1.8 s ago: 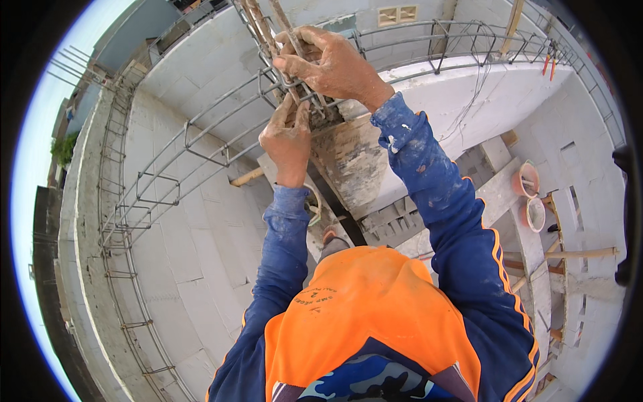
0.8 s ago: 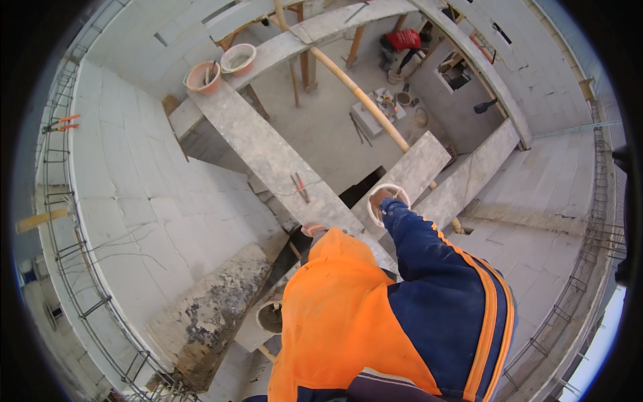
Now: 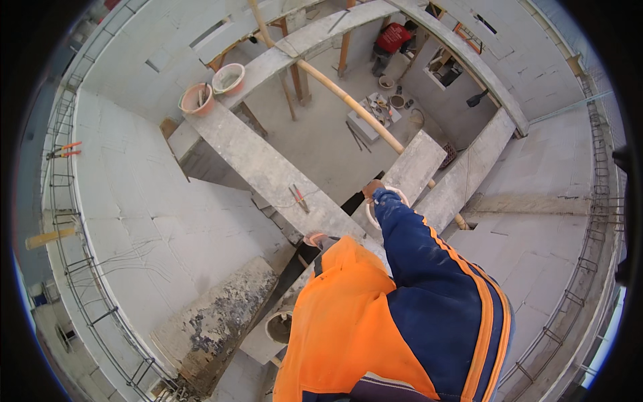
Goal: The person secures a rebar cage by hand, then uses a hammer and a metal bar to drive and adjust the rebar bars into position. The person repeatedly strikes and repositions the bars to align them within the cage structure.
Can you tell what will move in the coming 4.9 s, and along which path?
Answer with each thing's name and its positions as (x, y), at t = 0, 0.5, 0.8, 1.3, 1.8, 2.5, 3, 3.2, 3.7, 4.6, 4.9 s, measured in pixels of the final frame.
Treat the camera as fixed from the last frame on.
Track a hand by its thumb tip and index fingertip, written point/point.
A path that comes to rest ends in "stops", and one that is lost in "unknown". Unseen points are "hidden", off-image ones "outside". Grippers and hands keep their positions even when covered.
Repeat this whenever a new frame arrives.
left hand: (184, 401)/outside (186, 395)/(185, 399) (187, 397)/(184, 401) (184, 397)/outside outside outside outside outside outside outside outside
right hand: (366, 197)/(367, 195) (368, 185)/(370, 186) (375, 196)/(376, 195) (386, 221)/(387, 220) (384, 207)/(384, 207) (360, 145)/(360, 148) (353, 149)/(354, 152) (356, 146)/(357, 149) (344, 136)/(347, 139) (344, 151)/(347, 156) (351, 152)/(352, 158)

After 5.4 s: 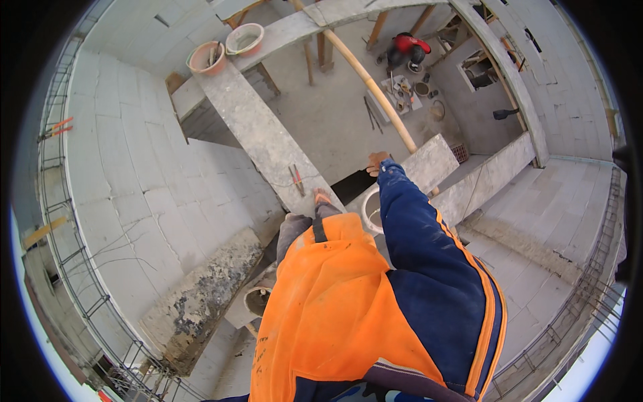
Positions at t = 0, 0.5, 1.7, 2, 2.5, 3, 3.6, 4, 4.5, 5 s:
chrome-handled rebar bending bar: hidden hidden (318, 86) (318, 86) (330, 122) (284, 93) (282, 78) (282, 86) (261, 114) (218, 168)
left hand: (159, 373)/(159, 376) (164, 367)/(162, 372) (226, 199)/(225, 202) (212, 201)/(212, 206) (225, 180)/(224, 182) (278, 134)/(279, 144) (289, 116)/(281, 125) (278, 124)/(274, 132) (253, 130)/(252, 139) (213, 165)/(215, 171)
right hand: (368, 154)/(367, 159) (372, 158)/(370, 163) (343, 132)/(346, 145) (331, 124)/(333, 139) (321, 169)/(323, 168) (279, 179)/(281, 183) (279, 191)/(286, 188) (270, 178)/(272, 189) (324, 184)/(321, 187) (343, 148)/(340, 159)

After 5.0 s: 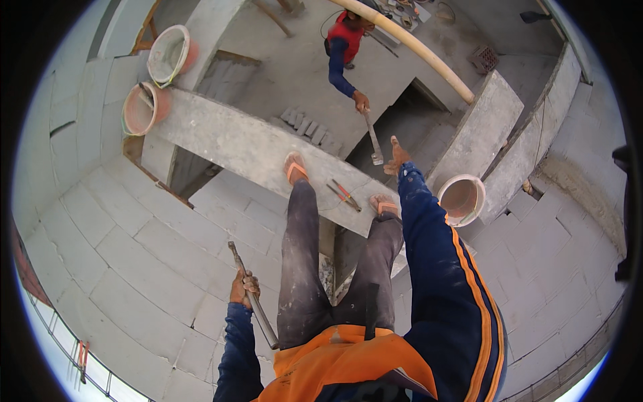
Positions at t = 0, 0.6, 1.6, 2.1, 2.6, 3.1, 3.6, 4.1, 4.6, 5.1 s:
chrome-handled rebar bending bar: (252, 297) (227, 399) outside outside outside outside outside outside stops
rusty brown rebar bending bar: (372, 135) (393, 228) (259, 216) outside (360, 391) (367, 366) (373, 390) outside outside outside
left hand: (239, 266)/(246, 273) (227, 332)/(242, 334) outside outside outside outside outside outside outside outside
right hand: (389, 140)/(389, 151) (411, 168)/(406, 159) unknown

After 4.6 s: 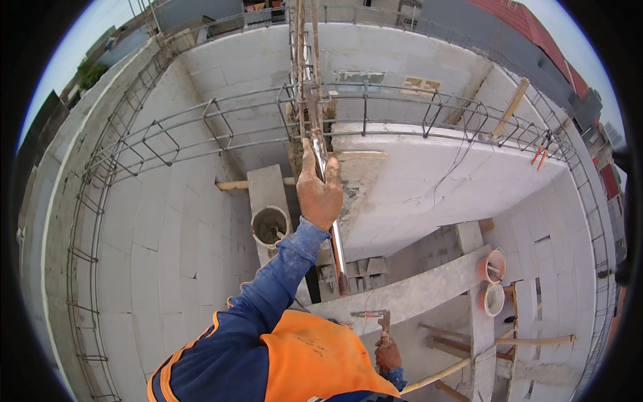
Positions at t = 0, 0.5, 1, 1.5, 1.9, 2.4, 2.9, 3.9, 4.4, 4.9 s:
chrome-handled rebar bending bar: (327, 183) (325, 181) (351, 194) (352, 182) (367, 189) (359, 185) (315, 189) (309, 191) (308, 184) (319, 187)
rusty brown rebar bending bar: (385, 347) (383, 348) (384, 345) (386, 350) (384, 350) (384, 345) (392, 310) (373, 262) (366, 232) (374, 236)
left hand: (333, 160)/(302, 136) (332, 158)/(304, 136) (348, 145)/(318, 127) (350, 152)/(311, 128) (358, 143)/(314, 121) (353, 130)/(342, 124) (341, 159)/(327, 152) (333, 218)/(324, 206) (331, 217)/(327, 199) (339, 178)/(342, 168)
right hand: (384, 332)/(376, 346) (382, 333)/(374, 347) (382, 332)/(374, 345) (385, 336)/(376, 349) (384, 338)/(375, 351) (384, 332)/(377, 346) (396, 284)/(384, 297) (377, 246)/(355, 255) (364, 189)/(342, 202) (365, 175)/(350, 193)

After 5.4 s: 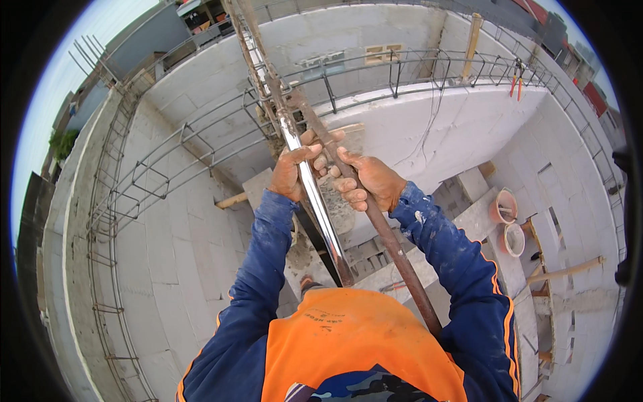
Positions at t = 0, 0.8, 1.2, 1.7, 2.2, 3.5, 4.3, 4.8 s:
chrome-handled rebar bending bar: (306, 176) (319, 176) (328, 169) (300, 180) (274, 181) (271, 169) (295, 173) (292, 173)
rusty brown rebar bending bar: (369, 204) (359, 200) (368, 192) (367, 189) (360, 187) (352, 182) (373, 151) (371, 158)
left hand: (314, 148)/(327, 126) (323, 147)/(331, 140) (329, 145)/(324, 141) (303, 144)/(308, 140) (288, 151)/(294, 146) (289, 156)/(289, 149) (308, 149)/(304, 143) (305, 152)/(301, 144)
right hand: (342, 147)/(336, 173) (345, 153)/(335, 174) (362, 152)/(351, 177) (363, 171)/(354, 187) (361, 197)/(365, 188) (339, 179)/(343, 169) (358, 150)/(364, 139) (353, 153)/(357, 142)

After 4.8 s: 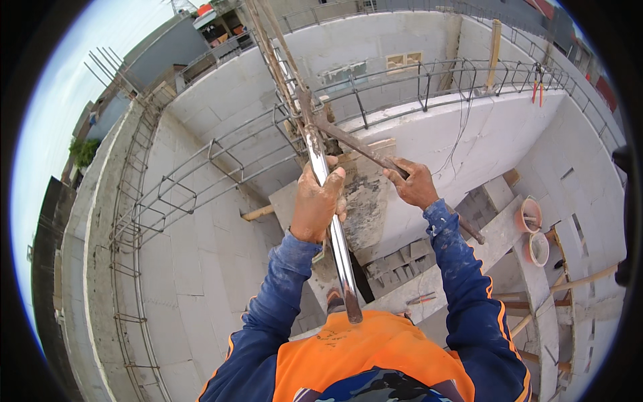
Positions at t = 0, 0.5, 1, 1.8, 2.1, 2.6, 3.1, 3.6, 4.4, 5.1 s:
chrome-handled rebar bending bar: (328, 193) (335, 193) (350, 191) (361, 174) (358, 182) (352, 195) (337, 192) (347, 180) stops
rusty brown rebar bending bar: (404, 175) (415, 194) (416, 220) (422, 200) (429, 210) (435, 231) (445, 196) (475, 130) (490, 148) (481, 127)
left hand: (341, 171)/(335, 163) (349, 172)/(339, 164) (365, 182)/(362, 151) (373, 155)/(380, 157) (367, 157)/(373, 154) (357, 159)/(358, 150) (367, 227)/(372, 214) (378, 233)/(379, 230) (384, 247)/(372, 241) (379, 249)/(374, 246)
right hand: (386, 170)/(389, 158) (382, 185)/(385, 177) (385, 186)/(379, 184) (450, 249)/(446, 215) (517, 334)/(506, 289) (537, 354)/(531, 318) (555, 396)/(546, 369) unknown

